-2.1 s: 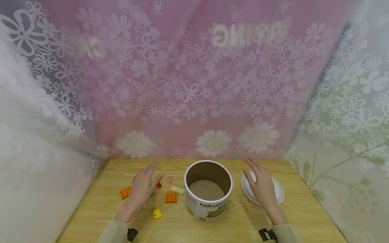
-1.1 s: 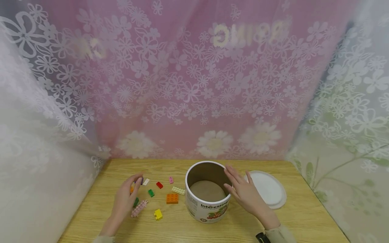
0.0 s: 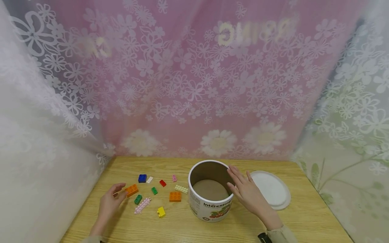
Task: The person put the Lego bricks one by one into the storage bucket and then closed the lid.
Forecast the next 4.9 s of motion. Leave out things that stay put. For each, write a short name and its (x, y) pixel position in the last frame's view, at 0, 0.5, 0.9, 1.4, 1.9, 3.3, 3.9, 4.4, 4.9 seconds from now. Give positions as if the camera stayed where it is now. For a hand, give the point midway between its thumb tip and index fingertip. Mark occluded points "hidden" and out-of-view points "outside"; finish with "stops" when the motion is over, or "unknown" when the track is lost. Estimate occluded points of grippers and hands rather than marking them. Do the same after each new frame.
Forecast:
orange Lego brick: (131, 190) (131, 190) (130, 187) (135, 179) (147, 174) (198, 167) (211, 170) (216, 173) (217, 178)
left hand: (131, 188) (136, 188) (137, 186) (141, 179) (154, 172) (205, 167) (217, 170) (222, 173) (222, 179)

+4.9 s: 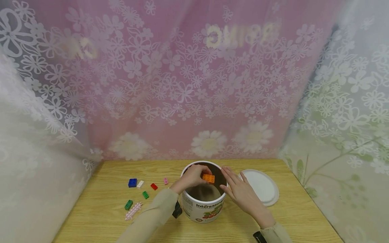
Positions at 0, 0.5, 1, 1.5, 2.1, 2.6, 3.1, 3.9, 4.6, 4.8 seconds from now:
orange Lego brick: (208, 178) (208, 192) hidden hidden hidden hidden hidden hidden hidden hidden
dark green Lego brick: (129, 205) (129, 205) (129, 205) (129, 205) (129, 205) (129, 205) (129, 205) (128, 203) (131, 197) (133, 194)
left hand: (214, 179) (215, 179) (212, 164) (200, 160) (177, 159) (158, 165) (143, 181) (135, 201) (138, 196) (140, 192)

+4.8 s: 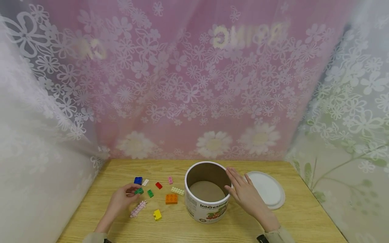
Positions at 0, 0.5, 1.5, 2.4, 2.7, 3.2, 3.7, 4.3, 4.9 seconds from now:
dark green Lego brick: (139, 192) (147, 183) (176, 174) (198, 171) (205, 171) (210, 174) (210, 179) (199, 196) (199, 196)
left hand: (145, 191) (154, 183) (182, 173) (204, 171) (211, 171) (216, 175) (216, 180) (218, 173) (209, 166)

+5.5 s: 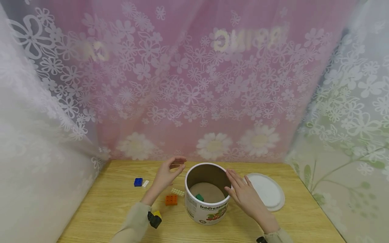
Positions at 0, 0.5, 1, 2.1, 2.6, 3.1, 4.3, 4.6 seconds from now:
blue Lego brick: (138, 182) (138, 182) (138, 182) (138, 182) (140, 178) (146, 175) (166, 169) (173, 169)
left hand: (190, 163) (167, 163) (149, 169) (145, 183) (146, 178) (152, 174) (173, 170) (179, 169)

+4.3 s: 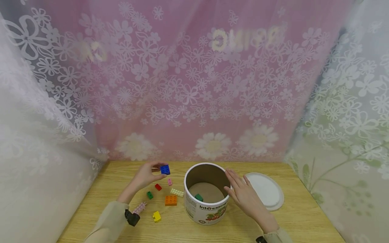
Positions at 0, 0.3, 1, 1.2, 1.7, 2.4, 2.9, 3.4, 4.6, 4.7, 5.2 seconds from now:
blue Lego brick: (165, 169) (172, 169) (189, 171) (193, 171) (203, 174) (208, 175) (209, 178) (198, 187) stops
left hand: (172, 170) (178, 169) (196, 171) (200, 171) (210, 174) (215, 176) (216, 180) (217, 181) (196, 161) (192, 160) (174, 162)

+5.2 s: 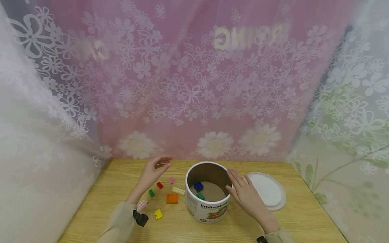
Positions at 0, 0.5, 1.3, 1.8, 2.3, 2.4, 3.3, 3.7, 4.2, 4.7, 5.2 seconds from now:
long pink Lego brick: (142, 206) (142, 206) (142, 206) (140, 206) (140, 203) (141, 200) (156, 181) (167, 176) (179, 173) (192, 173) (204, 174)
left hand: (176, 161) (162, 172) (151, 196) (146, 205) (147, 202) (147, 200) (163, 180) (173, 176) (186, 172) (198, 173) (209, 174)

